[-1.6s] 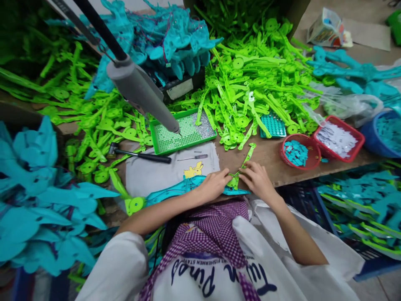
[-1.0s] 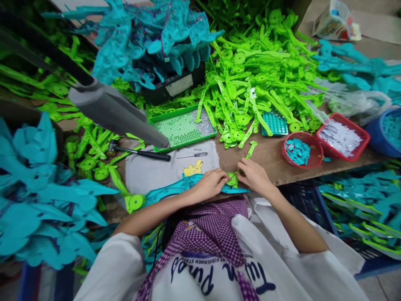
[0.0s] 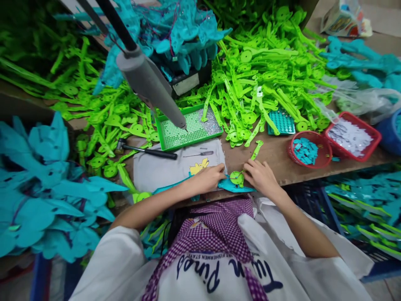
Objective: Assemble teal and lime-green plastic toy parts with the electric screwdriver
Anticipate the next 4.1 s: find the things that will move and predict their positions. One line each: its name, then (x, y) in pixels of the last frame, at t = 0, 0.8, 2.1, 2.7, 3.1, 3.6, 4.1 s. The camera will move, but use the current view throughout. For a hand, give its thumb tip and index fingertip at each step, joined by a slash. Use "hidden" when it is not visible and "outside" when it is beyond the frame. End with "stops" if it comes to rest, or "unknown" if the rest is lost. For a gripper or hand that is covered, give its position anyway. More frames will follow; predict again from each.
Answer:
long teal toy body: (187, 184) (187, 187) (192, 190) (192, 191) (193, 188) (194, 191) (193, 187)
left hand: (219, 178)/(226, 180) (216, 178)/(226, 178) (218, 177)/(224, 182) (219, 175)/(220, 181) (214, 172)/(223, 180) (224, 167)/(231, 166) (252, 161)/(253, 154)
right hand: (244, 172)/(245, 173) (233, 177)/(228, 178) (233, 180)/(225, 182) (232, 180)/(226, 182) (247, 165)/(240, 162) (265, 150)/(261, 147) (258, 159)/(254, 157)

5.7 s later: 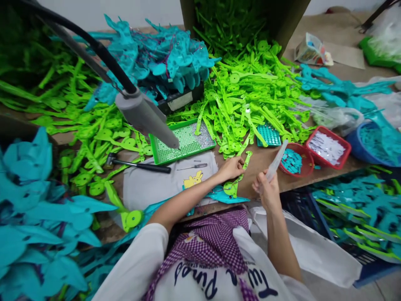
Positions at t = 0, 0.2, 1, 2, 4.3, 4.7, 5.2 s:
clear plastic blade piece: (276, 163) (269, 166) (248, 174) (247, 174) (248, 163) (248, 166) (244, 178)
lime-green toy arm cover half: hidden hidden hidden hidden (248, 164) (255, 173) (247, 158)

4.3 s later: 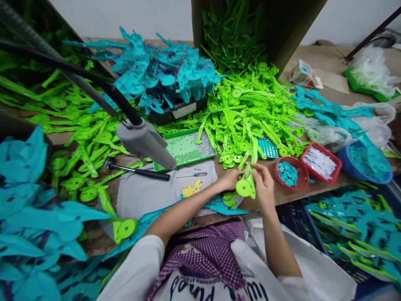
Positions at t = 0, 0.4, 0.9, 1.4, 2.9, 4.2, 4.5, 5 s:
clear plastic blade piece: (247, 174) (247, 178) (244, 190) stops
lime-green toy arm cover half: (249, 176) (256, 185) (248, 170) (243, 170) (242, 183) (242, 184) (240, 188) (240, 189)
left hand: (247, 183)/(247, 175) (250, 182)/(251, 173) (240, 180)/(243, 177) (240, 179)/(241, 178) (242, 194)/(241, 190) (245, 195)/(242, 189) (240, 196)/(239, 188) (240, 196)/(236, 195)
right hand: (253, 171)/(250, 166) (258, 184)/(265, 176) (259, 171)/(258, 167) (254, 166)/(253, 165) (253, 167)/(252, 168) (253, 172)/(249, 161) (251, 172)/(248, 161) (249, 172)/(244, 164)

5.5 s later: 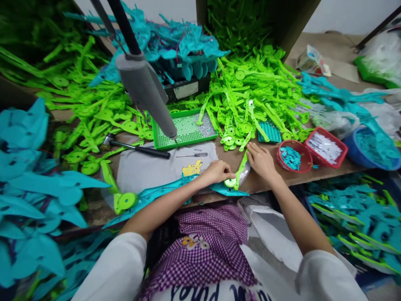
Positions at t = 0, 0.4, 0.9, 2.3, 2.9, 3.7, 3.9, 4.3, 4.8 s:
grey electric screwdriver: (146, 92) (146, 92) (146, 92) (182, 96) (186, 93) (279, 112) (281, 112) (277, 112) (283, 105)
lime-green toy arm cover half: (239, 170) (239, 170) (239, 169) (234, 184) (233, 184) (238, 168) stops
right hand: (248, 151)/(245, 143) (248, 151)/(246, 144) (247, 151)/(245, 146) (171, 97)/(171, 107) (175, 94)/(175, 101) (269, 113)/(261, 118) (273, 113)/(263, 118) (268, 113)/(261, 118) (275, 105)/(261, 109)

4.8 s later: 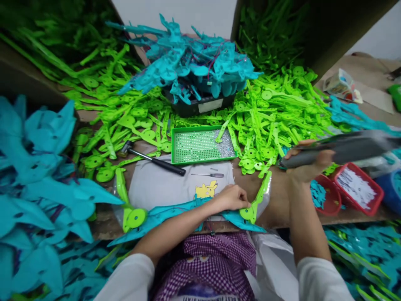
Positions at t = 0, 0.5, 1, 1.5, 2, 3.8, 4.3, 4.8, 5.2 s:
grey electric screwdriver: (335, 150) (228, 117) (237, 115) (319, 186) hidden (234, 117) (234, 116) (283, 119) (346, 259)
lime-green toy arm cover half: (258, 199) (249, 210) (249, 211) (256, 197) (257, 198) (249, 214) (251, 209) (253, 204) (257, 198)
right hand: (326, 150)/(300, 145) (213, 118)/(209, 123) (220, 116)/(216, 120) (315, 198)/(287, 182) unknown

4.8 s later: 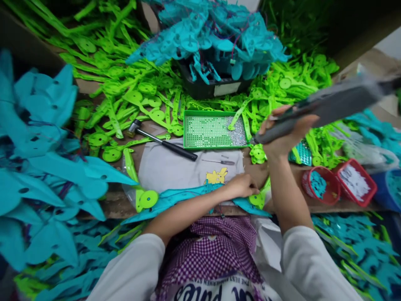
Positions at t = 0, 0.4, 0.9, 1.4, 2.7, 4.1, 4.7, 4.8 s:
grey electric screwdriver: (320, 109) hidden outside (394, 233) (198, 98) stops
long teal toy body: (197, 193) (197, 193) (197, 193) (197, 193) (206, 194) (206, 194) (201, 193) (201, 194)
clear plastic blade piece: (269, 193) (269, 193) (269, 193) (269, 193) (271, 181) stops
lime-green toy arm cover half: (263, 193) (267, 188) (268, 189) (265, 197) (273, 186) (268, 189) (269, 186) (270, 185)
left hand: (258, 193)/(257, 192) (259, 193)/(258, 192) (261, 194)/(259, 193) (261, 192)/(261, 190) (220, 188)/(219, 188) (219, 187)/(217, 189) (217, 193)/(216, 191) (217, 193)/(216, 191)
right hand: (319, 123)/(278, 120) (370, 263)/(313, 217) (329, 254)/(297, 220) (311, 202)/(299, 190) (235, 186)/(234, 183) (219, 199)/(215, 193) (221, 183)/(217, 180) (222, 185)/(216, 180)

